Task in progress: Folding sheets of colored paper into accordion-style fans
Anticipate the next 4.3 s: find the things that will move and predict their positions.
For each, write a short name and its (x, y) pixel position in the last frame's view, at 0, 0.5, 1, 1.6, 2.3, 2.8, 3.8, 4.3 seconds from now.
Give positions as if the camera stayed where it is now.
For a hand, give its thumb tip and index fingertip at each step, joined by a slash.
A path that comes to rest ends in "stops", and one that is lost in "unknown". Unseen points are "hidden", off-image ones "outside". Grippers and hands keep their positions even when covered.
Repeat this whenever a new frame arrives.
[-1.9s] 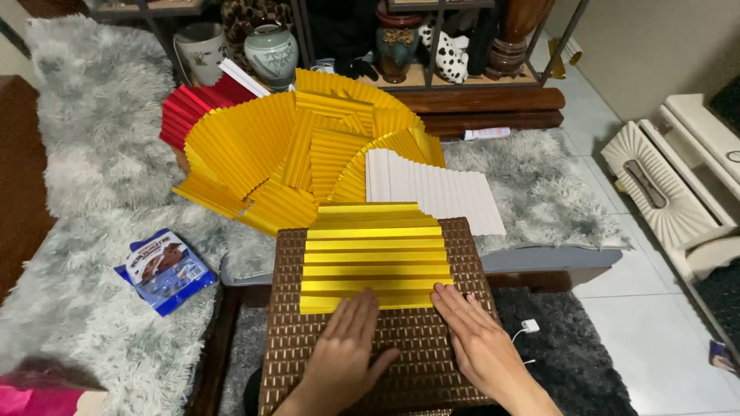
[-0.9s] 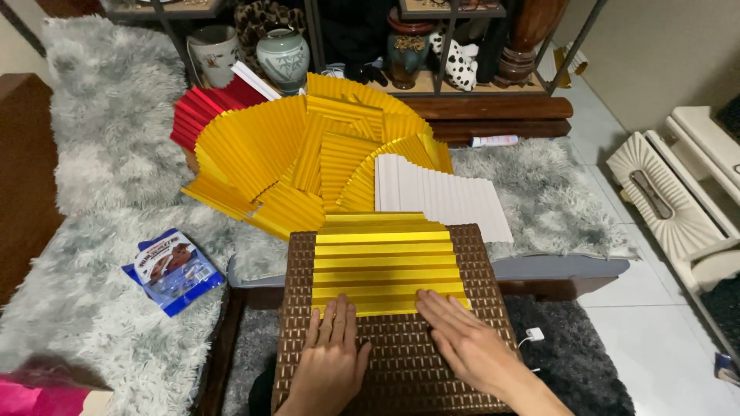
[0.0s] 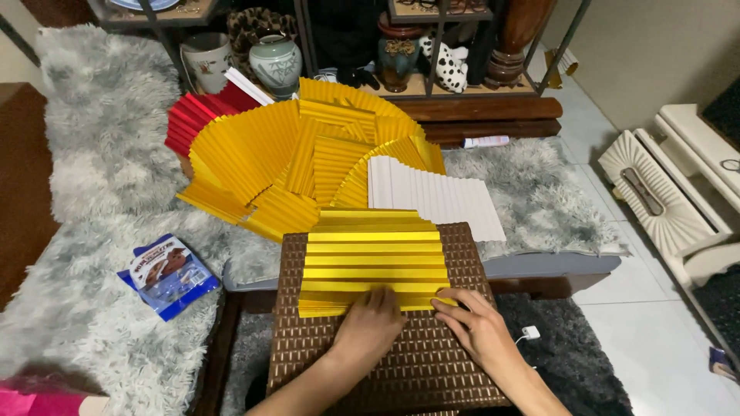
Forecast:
left hand: (383, 315)/(383, 305) (414, 302)/(408, 297) (408, 302)/(408, 298) (420, 304)/(405, 294) (394, 305)/(388, 295) (373, 309)/(367, 299) (366, 307)/(350, 292) (340, 311)/(339, 301)
right hand: (442, 320)/(436, 307) (450, 308)/(438, 292) (442, 310)/(436, 296) (440, 309)/(435, 296) (429, 307)/(427, 295) (409, 308)/(408, 296) (382, 307)/(383, 292) (384, 306)/(386, 294)

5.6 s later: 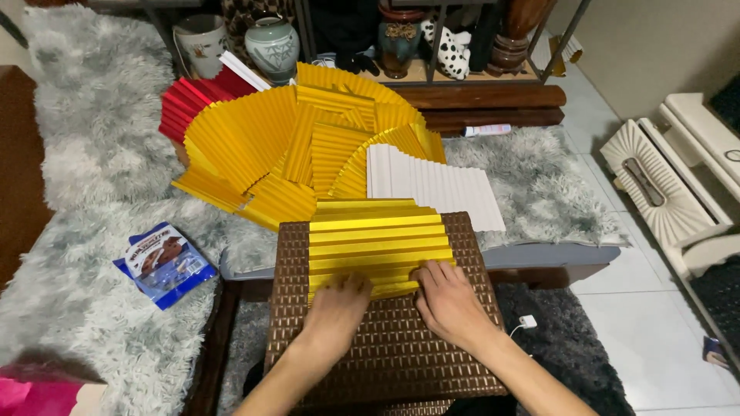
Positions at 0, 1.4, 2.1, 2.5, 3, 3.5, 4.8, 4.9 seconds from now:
gold pleated paper sheet with white back: (379, 246) (379, 249) (375, 247) (375, 244) (376, 243) (384, 185) (381, 257) (380, 257)
left hand: (340, 312)/(361, 283) (323, 299)/(328, 290) (342, 297)/(324, 277) (391, 287)/(392, 263) (359, 266)/(357, 250) (396, 269)/(392, 239) (392, 334)/(384, 289) (399, 337)/(380, 275)
right hand: (423, 295)/(416, 276) (455, 291)/(452, 286) (421, 294)/(414, 274) (429, 294)/(419, 268) (425, 290)/(429, 281) (398, 243)/(405, 235) (342, 296)/(336, 246) (351, 310)/(345, 254)

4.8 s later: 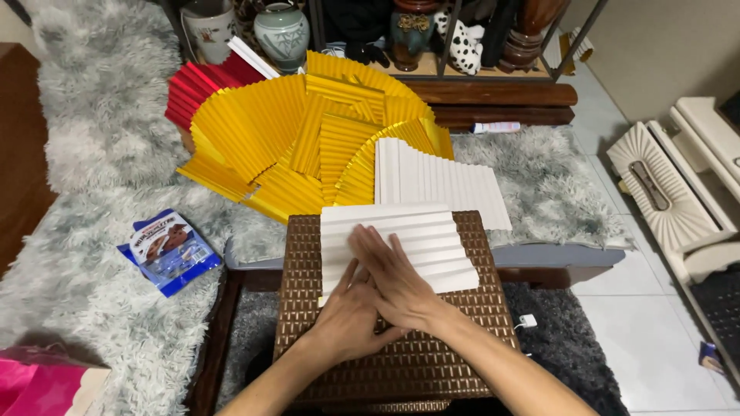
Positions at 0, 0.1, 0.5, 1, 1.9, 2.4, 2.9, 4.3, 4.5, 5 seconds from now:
left hand: (403, 328)/(396, 283) (410, 332)/(393, 269) (416, 329)/(388, 258) (482, 309)/(457, 239) (399, 329)/(377, 262) (392, 298)/(403, 286) (416, 282)/(409, 292) (412, 300)/(400, 282) (395, 294)/(385, 289) (379, 291)/(378, 281)
right hand: (357, 289)/(351, 239) (365, 303)/(360, 247) (413, 313)/(423, 241) (418, 323)/(413, 254) (371, 322)/(360, 255) (433, 302)/(426, 284) (448, 287)/(450, 286) (460, 293)/(450, 273) (451, 291)/(440, 284) (415, 292)/(413, 284)

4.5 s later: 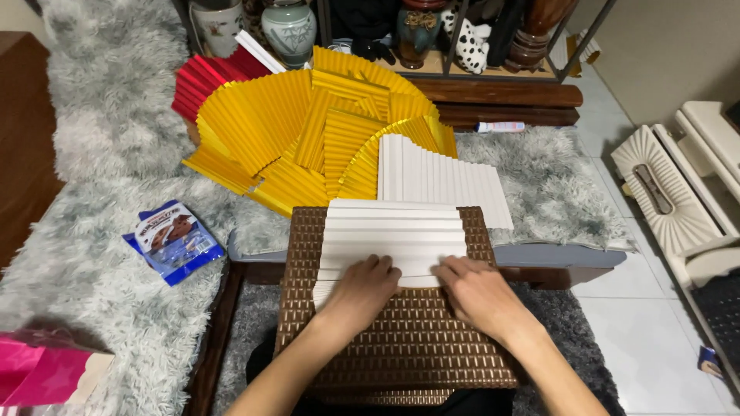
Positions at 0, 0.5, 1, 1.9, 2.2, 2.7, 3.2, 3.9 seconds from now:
left hand: (396, 287)/(387, 282) (380, 284)/(379, 275) (367, 286)/(361, 274) (338, 283)/(344, 277) (342, 287)/(347, 280) (339, 279)/(344, 280) (340, 273)/(342, 274) (384, 271)/(389, 252)
right hand: (452, 285)/(441, 278) (416, 285)/(414, 277) (416, 288)/(413, 279) (413, 284)/(411, 274) (463, 286)/(460, 276) (466, 280)/(454, 274) (459, 272)/(454, 269) (437, 268)/(433, 261)

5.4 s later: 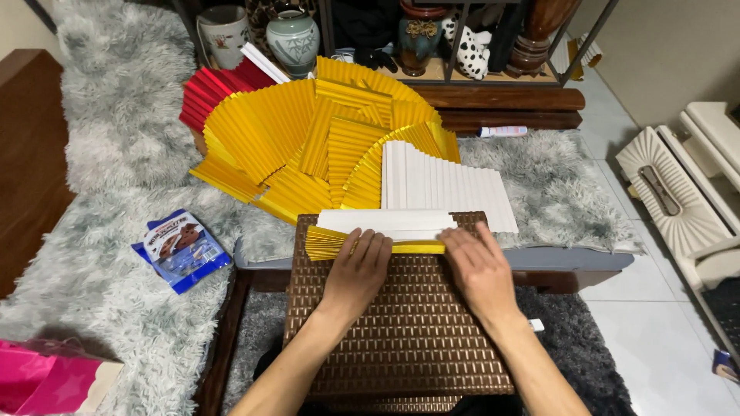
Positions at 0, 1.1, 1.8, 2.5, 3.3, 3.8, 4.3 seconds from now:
gold pleated paper sheet with white back: (385, 232) (400, 241) (395, 241) (388, 232) (402, 129) (388, 243) (389, 239)
left hand: (383, 253)/(387, 242) (392, 264)/(400, 256) (399, 272)/(406, 249) (349, 246)/(356, 227) (420, 286)/(427, 278) (375, 299)/(381, 263) (376, 307)/(386, 269)
right hand: (450, 247)/(441, 233) (434, 263)/(421, 255) (424, 271)/(417, 253) (453, 242)/(451, 220) (430, 215)/(431, 196) (402, 292)/(395, 276) (417, 301)/(394, 292)

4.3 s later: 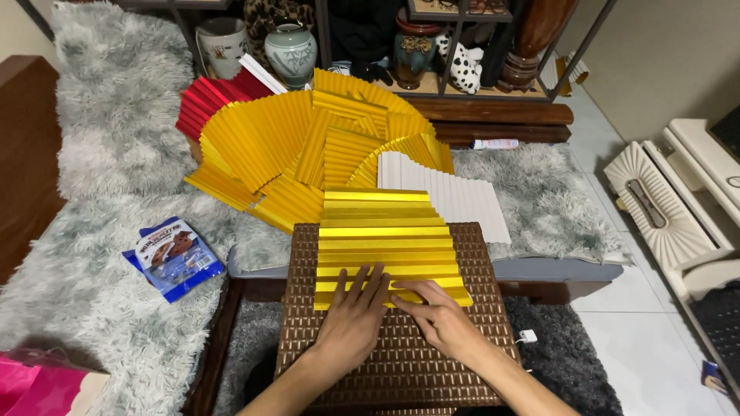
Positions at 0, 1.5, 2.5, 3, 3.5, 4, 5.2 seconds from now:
left hand: (374, 318)/(383, 279) (444, 329)/(421, 268) (403, 302)/(408, 290) (413, 294)/(406, 296) (394, 300)/(383, 291) (378, 305)/(365, 291) (363, 291)/(369, 280)
right hand: (414, 311)/(391, 302) (421, 314)/(433, 264) (425, 303)/(423, 289) (455, 298)/(450, 292) (433, 295)/(434, 292) (405, 299)/(404, 291) (404, 294)/(409, 280)

